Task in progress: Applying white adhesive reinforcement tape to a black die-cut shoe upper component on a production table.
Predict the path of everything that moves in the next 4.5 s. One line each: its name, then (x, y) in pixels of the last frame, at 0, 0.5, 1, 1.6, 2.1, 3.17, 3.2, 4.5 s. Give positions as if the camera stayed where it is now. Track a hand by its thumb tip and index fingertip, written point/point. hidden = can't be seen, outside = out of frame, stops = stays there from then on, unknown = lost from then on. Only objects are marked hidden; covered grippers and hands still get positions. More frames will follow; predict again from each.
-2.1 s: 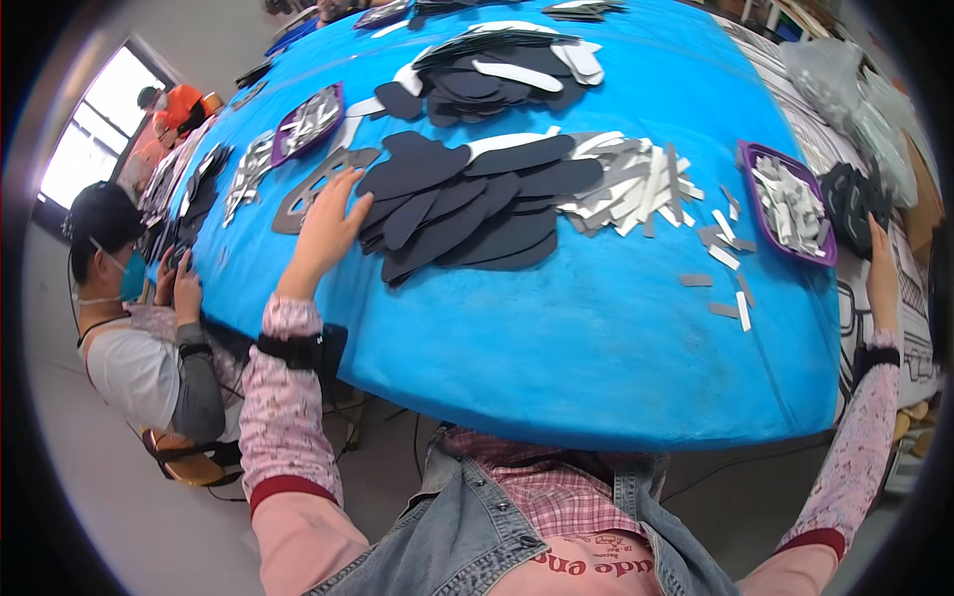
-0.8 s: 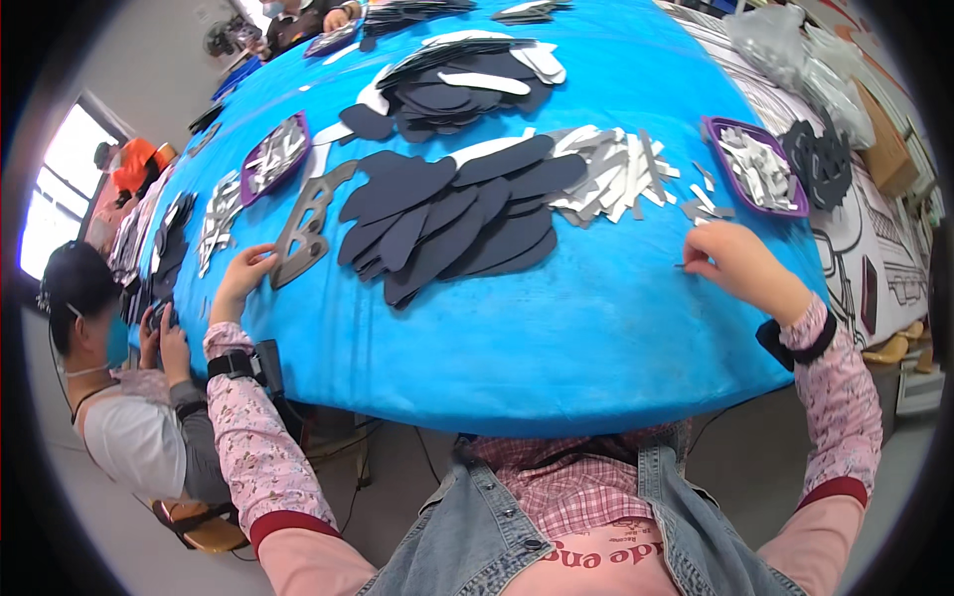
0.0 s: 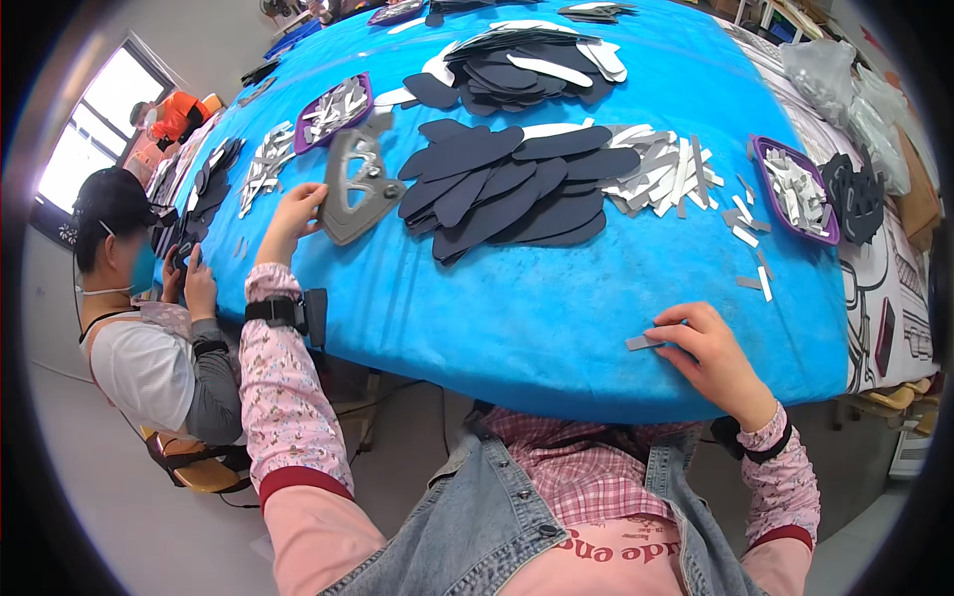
black die-cut shoe upper: (358, 185) (627, 253) (663, 299) (684, 269) (618, 229) (641, 281) (639, 281) (633, 293)
left hand: (325, 185)/(326, 192) (476, 255)/(505, 248) (544, 264)/(538, 201) (525, 241)/(493, 183) (630, 278)/(604, 193) (523, 285)/(501, 245) (522, 285)/(500, 246) (533, 297)/(508, 246)
right hand: (664, 356)/(657, 335) (694, 334)/(676, 350) (714, 332)/(702, 356) (716, 311)/(725, 322) (673, 302)/(696, 282) (697, 306)/(690, 318) (697, 306)/(689, 318) (724, 295)/(719, 304)

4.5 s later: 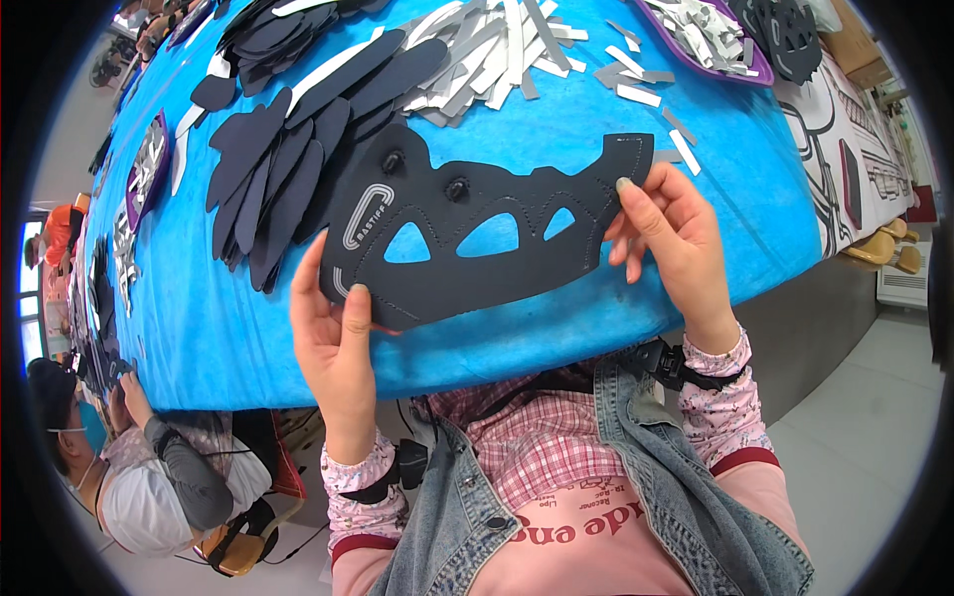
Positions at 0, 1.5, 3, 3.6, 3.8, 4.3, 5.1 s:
black die-cut shoe upper: (480, 235) (467, 284) (468, 287) (467, 296) (464, 288) (420, 282) (287, 229)
left hand: (363, 286)/(317, 236) (371, 347)/(357, 320) (385, 359)/(359, 330) (385, 355)/(359, 325) (384, 353)/(361, 326) (322, 348)/(305, 316) (213, 360)/(195, 322)
right hand: (623, 190)/(622, 200) (585, 265)/(612, 263) (592, 276)/(616, 271) (561, 345)/(556, 292) (544, 382)/(530, 316) (581, 333)/(566, 225) (561, 52)/(560, 53)

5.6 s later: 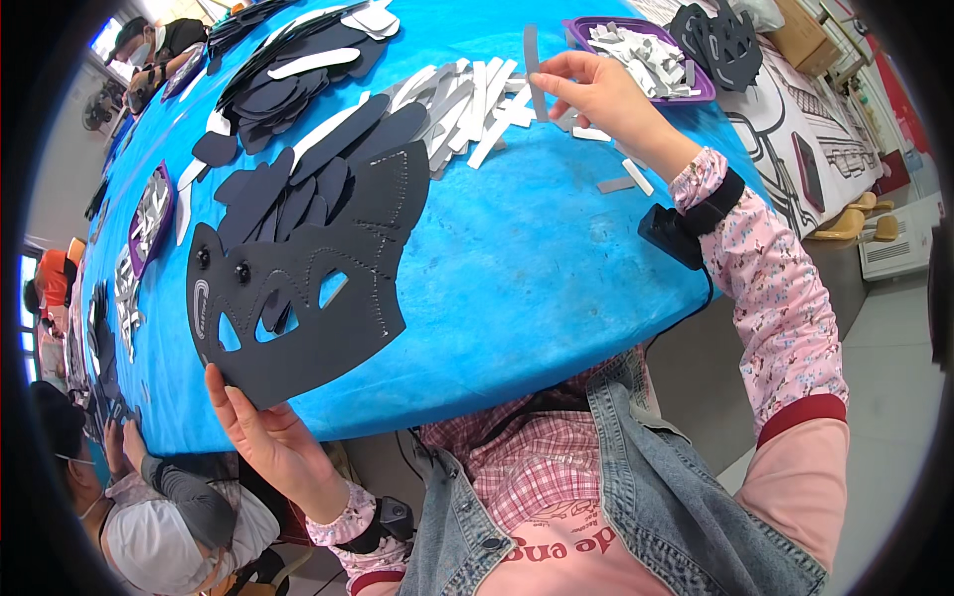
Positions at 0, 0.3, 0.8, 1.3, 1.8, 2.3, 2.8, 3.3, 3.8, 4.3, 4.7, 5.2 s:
black die-cut shoe upper: (306, 283) (297, 278) (475, 283) (453, 248) (518, 298) (515, 295) (517, 305) stops
short gray-and-white tape strip: hidden hidden (570, 280) (582, 284) (592, 287) (584, 276) (584, 285) (583, 287) (579, 287) (581, 287) stops
long gray-and-white tape strip: (534, 72) (502, 204) (518, 301) stops
left hand: (225, 398)/(208, 363) (219, 400)/(200, 364) (367, 349)/(345, 312) (301, 335)/(287, 289) (420, 370)/(376, 322) (419, 369)/(373, 333) (420, 381)/(406, 363) (422, 387)/(409, 365) (424, 396)/(412, 377) (428, 396)/(416, 372) (436, 396)/(425, 369) (436, 396)/(424, 368)
right hand: (536, 80)/(535, 82) (519, 212)/(497, 199) (602, 298)/(584, 279) (547, 310)/(536, 288) (596, 295)/(603, 286) (594, 286)/(635, 296) (598, 293)/(628, 295) (595, 297)/(630, 298) (594, 297)/(629, 298) (603, 294)/(632, 298) stops

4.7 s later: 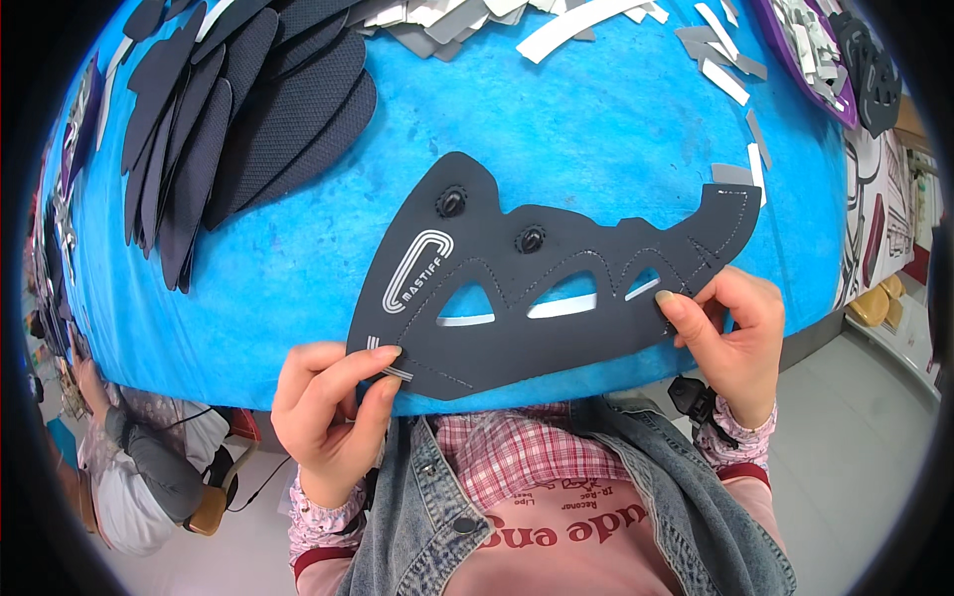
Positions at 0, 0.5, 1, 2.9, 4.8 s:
short gray-and-white tape strip: (642, 289) (638, 287) (637, 283) (635, 280) (625, 278)

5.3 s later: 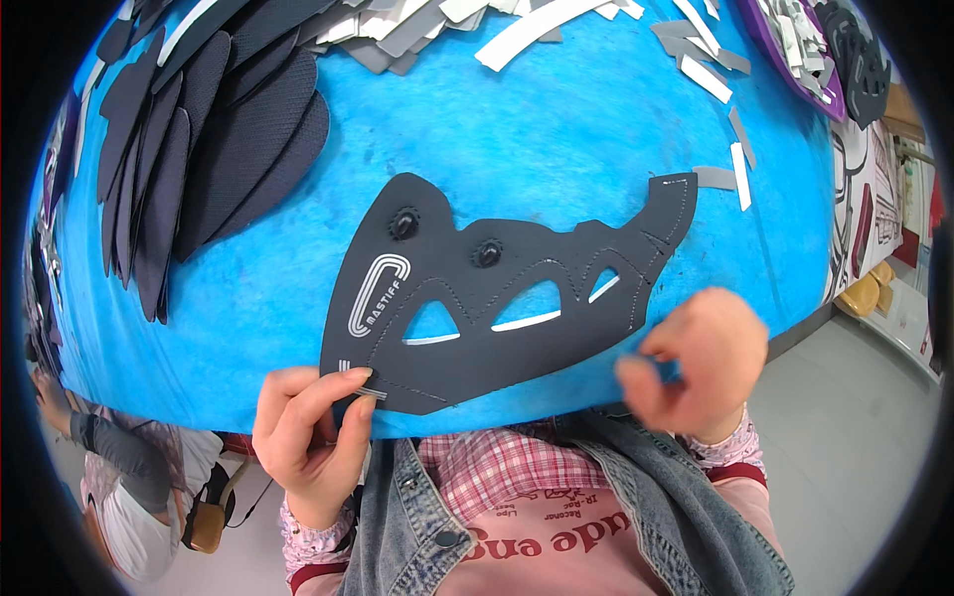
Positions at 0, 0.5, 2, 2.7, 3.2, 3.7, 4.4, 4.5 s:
black die-cut shoe upper: (499, 298) (501, 297) (491, 443) (672, 413) (609, 365) (558, 290) (504, 302) (493, 309)
short gray-and-white tape strip: (604, 289) (605, 285) hidden (546, 534) (488, 493) (426, 410) (407, 376) (398, 364)
long gray-and-white tape strip: (504, 325) (508, 321) hidden (703, 394) (654, 370) (623, 316) (560, 341) (544, 341)
left hand: (367, 395)/(354, 370) (371, 393)/(358, 365) (342, 534)/(191, 441) (436, 425)/(421, 356) (384, 388)/(365, 328) (352, 342)/(372, 275) (331, 323)/(317, 278) (319, 312)/(297, 272)
right hand: (596, 345)/(633, 333) (530, 434)/(499, 344) (527, 392)/(542, 384) (808, 323)/(743, 234) (749, 285)/(690, 200) (739, 268)/(666, 158) (684, 277)/(719, 208) (679, 276)/(725, 213)

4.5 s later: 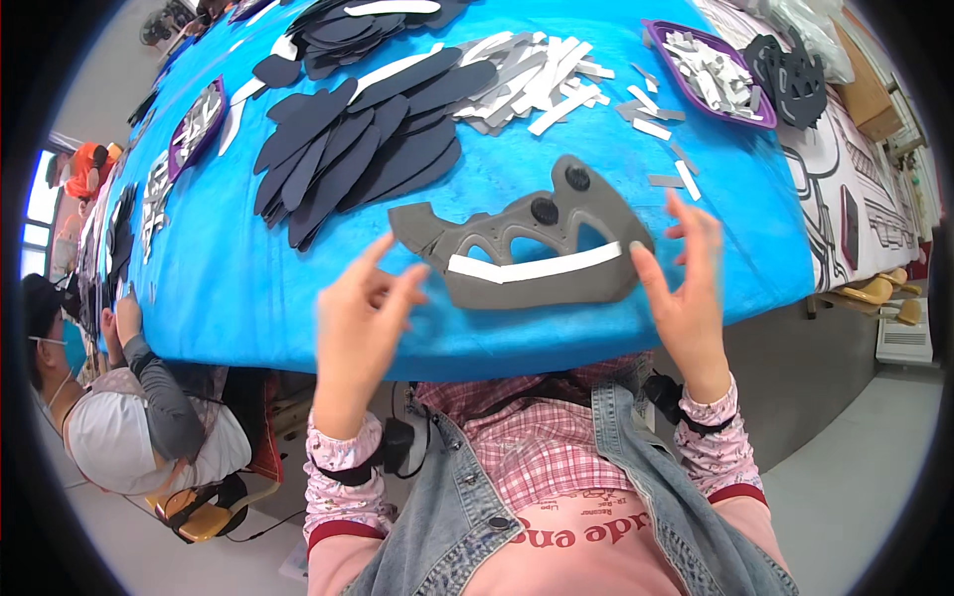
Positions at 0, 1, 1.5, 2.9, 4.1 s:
oval navy fabric piece with gray backing: hidden (398, 186) (520, 214) (516, 235) (566, 197)
left hand: (417, 275)/(403, 256) (345, 229)/(355, 218) (444, 234)/(460, 227) (511, 265)/(496, 151) (480, 264)/(455, 170)
right hand: (650, 241)/(669, 196) (643, 246)/(654, 195) (612, 218)/(612, 135) (584, 301)/(594, 231) (651, 185)/(657, 131)

